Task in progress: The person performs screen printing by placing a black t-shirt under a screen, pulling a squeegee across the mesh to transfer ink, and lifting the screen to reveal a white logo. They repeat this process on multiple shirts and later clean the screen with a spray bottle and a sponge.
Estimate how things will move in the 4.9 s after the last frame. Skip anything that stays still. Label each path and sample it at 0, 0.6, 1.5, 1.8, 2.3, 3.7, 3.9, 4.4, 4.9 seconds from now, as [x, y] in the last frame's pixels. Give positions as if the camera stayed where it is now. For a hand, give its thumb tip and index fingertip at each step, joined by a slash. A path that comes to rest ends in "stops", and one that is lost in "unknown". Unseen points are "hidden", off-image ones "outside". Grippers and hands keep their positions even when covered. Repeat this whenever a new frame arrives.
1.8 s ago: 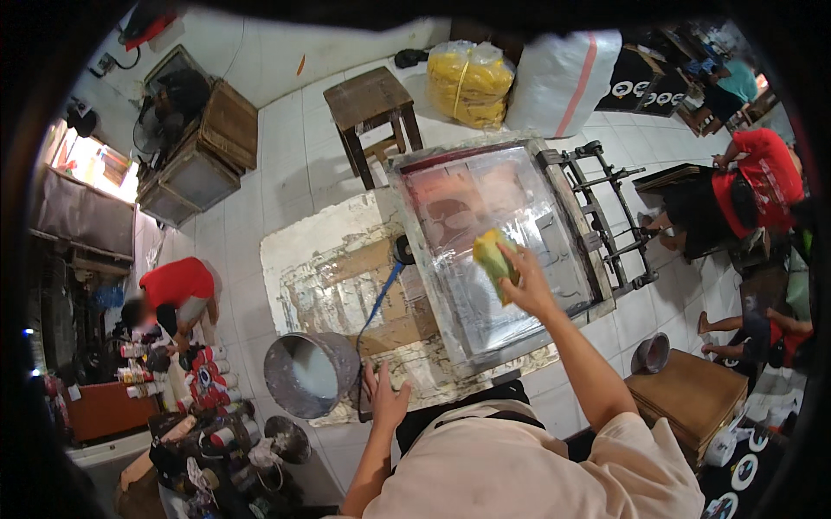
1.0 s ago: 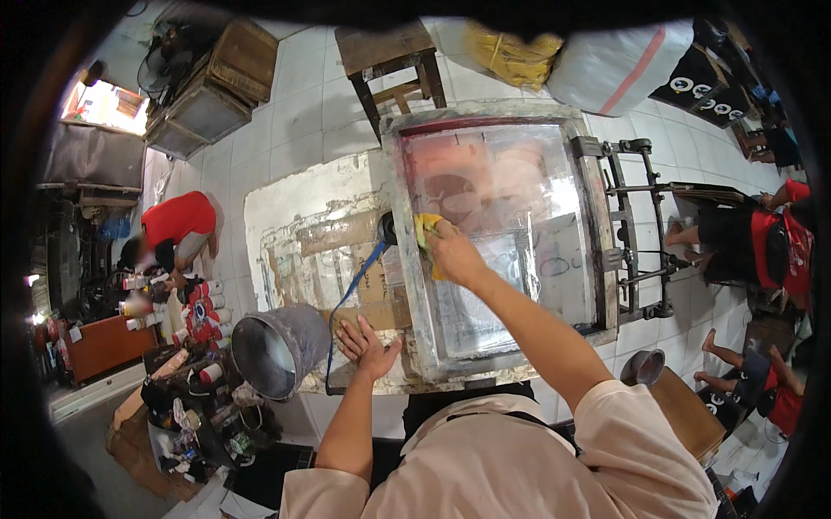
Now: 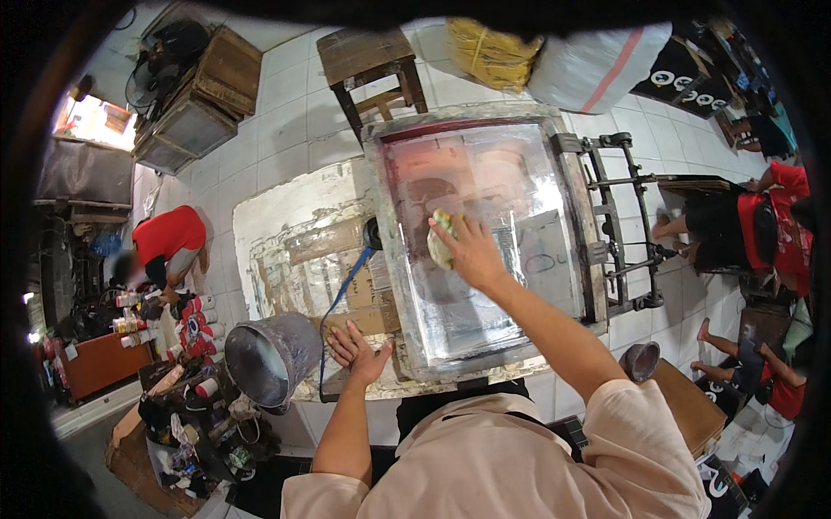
yellow-green sponge: [443, 240] [503, 262] [511, 327] [445, 341] [416, 239] [257, 372] [265, 360] [286, 345] [305, 332]
right hand: [455, 257]/[443, 218] [509, 279]/[513, 256] [514, 333]/[524, 317] [452, 346]/[465, 335] [424, 246]/[423, 235] [266, 369]/[251, 355] [267, 360]/[267, 350] [323, 342]/[309, 318] [306, 341]/[307, 326]

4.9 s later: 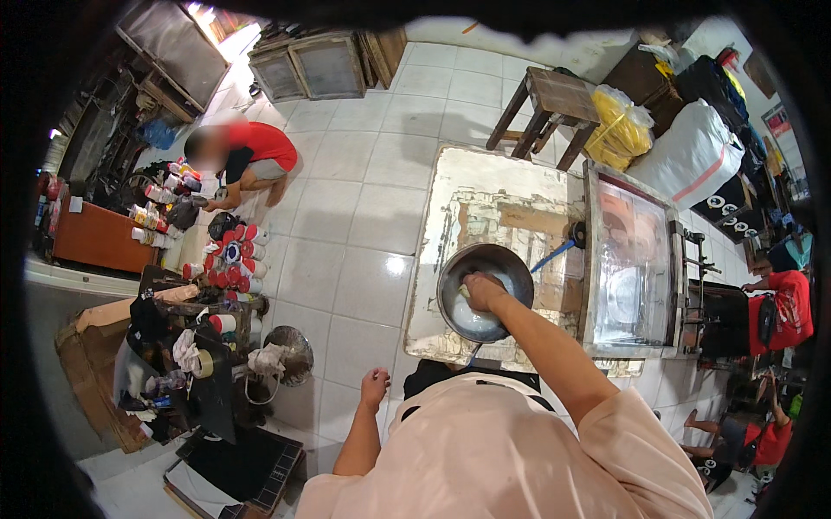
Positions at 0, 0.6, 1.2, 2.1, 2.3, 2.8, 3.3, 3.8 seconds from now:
right hand: [467, 300]/[467, 288] [479, 308]/[467, 290] [469, 302]/[465, 294] [472, 305]/[469, 295] [471, 306]/[467, 297] [482, 316]/[472, 301] [469, 305]/[466, 298] [474, 306]/[468, 295]

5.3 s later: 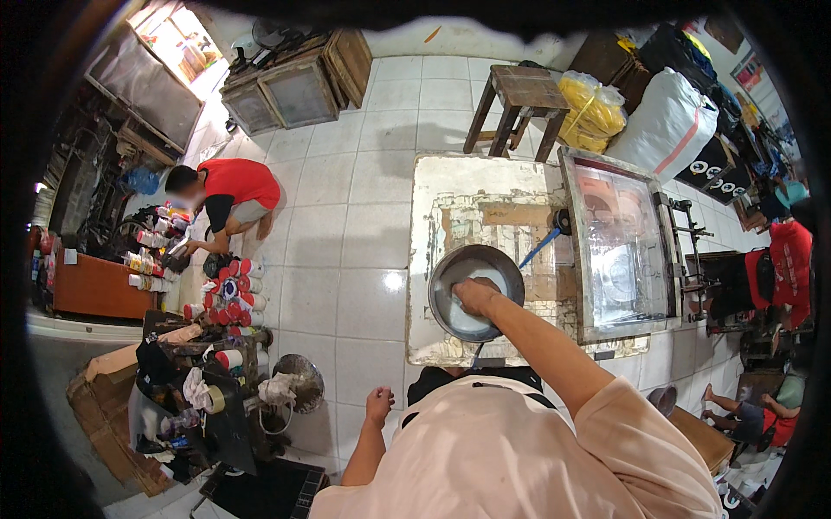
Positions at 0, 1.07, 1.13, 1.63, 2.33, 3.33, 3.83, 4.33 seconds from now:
yellow-green sponge: [457, 297] [457, 281] [457, 283] [453, 285] [463, 275] [581, 217] [579, 319] [604, 266]
left hand: [389, 386]/[389, 388] [393, 378]/[392, 380] [393, 377]/[392, 379] [396, 382]/[397, 384] [399, 386]/[398, 387] [547, 316]/[531, 296] [559, 298]/[545, 304] [560, 298]/[542, 306]
right hand: [468, 301]/[461, 297] [453, 295]/[459, 274] [454, 295]/[455, 274] [457, 296]/[463, 285] [472, 298]/[466, 289] [584, 233]/[579, 220] [591, 333]/[581, 324] [600, 277]/[596, 257]

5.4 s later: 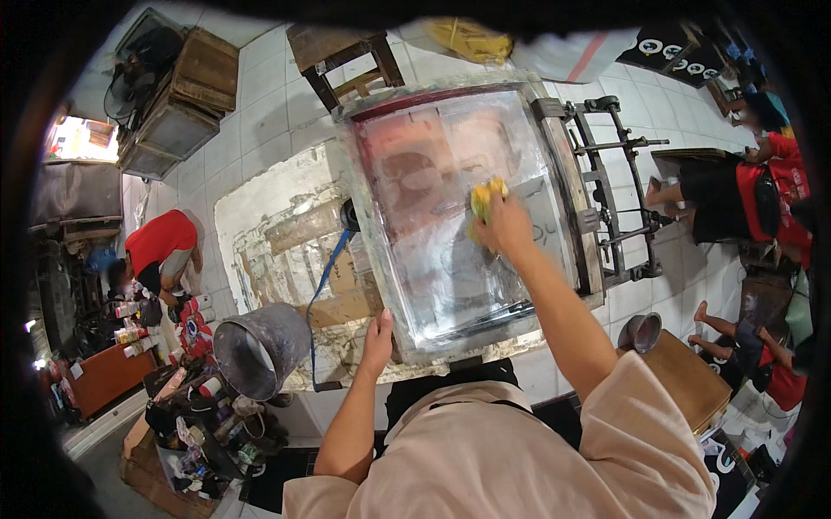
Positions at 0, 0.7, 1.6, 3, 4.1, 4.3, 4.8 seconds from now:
yellow-green sponge: [484, 208] [497, 284] [485, 226] [471, 306] [513, 288] [510, 293] [413, 322]
right hand: [484, 222]/[495, 202] [501, 293]/[503, 265] [489, 235]/[498, 216] [481, 315]/[499, 304] [518, 291]/[534, 280] [510, 301]/[527, 292] [417, 325]/[423, 323]

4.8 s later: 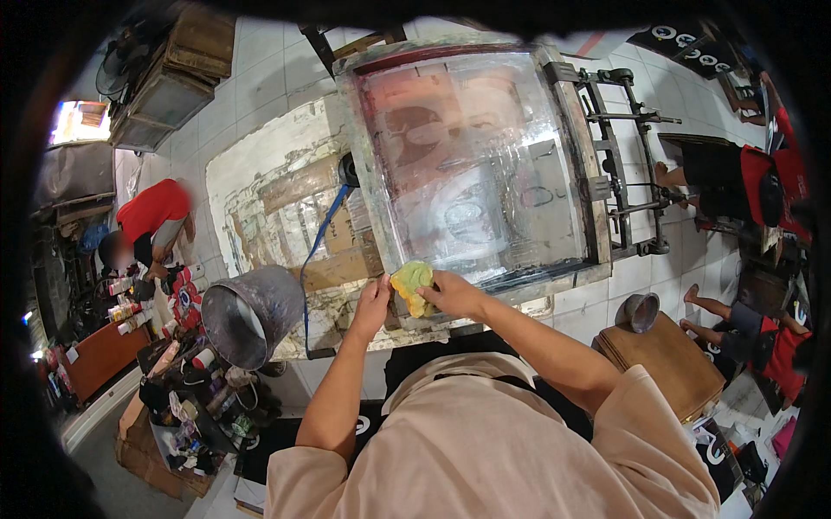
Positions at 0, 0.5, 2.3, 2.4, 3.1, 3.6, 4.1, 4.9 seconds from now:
yellow-green sponge: [413, 285] [468, 246] [283, 288] [283, 288] [283, 286] [285, 283] [278, 290] [262, 285]
left hand: [386, 275]/[396, 286] [387, 273]/[396, 278] [284, 363]/[291, 363] [286, 365]/[293, 365] [292, 367]/[299, 366] [293, 367]/[300, 367] [294, 369]/[301, 369] [296, 363]/[302, 361]
right hand: [417, 288]/[423, 287] [479, 240]/[459, 255] [287, 296]/[288, 277] [288, 297]/[290, 277] [289, 290]/[288, 276] [300, 288]/[294, 272] [276, 300]/[285, 271] [261, 301]/[256, 270]

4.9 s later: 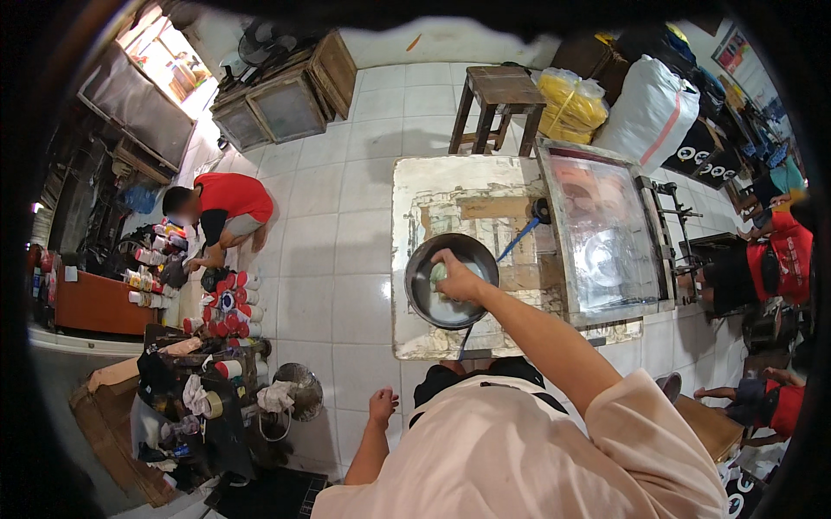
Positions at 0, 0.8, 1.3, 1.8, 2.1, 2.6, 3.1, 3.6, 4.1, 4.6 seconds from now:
yellow-green sponge: [440, 274] [423, 283] [439, 275] [589, 256] [606, 205] [615, 258] [582, 236] [567, 206] [576, 302] [557, 214]
left hand: [390, 387]/[392, 389] [393, 387]/[396, 390] [400, 384]/[402, 388] [512, 337]/[504, 333] [547, 306]/[536, 307] [535, 292]/[518, 302] [540, 293]/[529, 303] [548, 296]/[542, 311] [544, 296]/[538, 312] [536, 293]/[521, 303]
right hand: [435, 287]/[434, 260] [436, 296]/[438, 288] [452, 294]/[433, 259] [590, 267]/[589, 240] [612, 220]/[609, 201] [620, 272]/[620, 253] [586, 244]/[586, 228] [574, 222]/[571, 204] [581, 308]/[570, 303] [567, 227]/[562, 219]

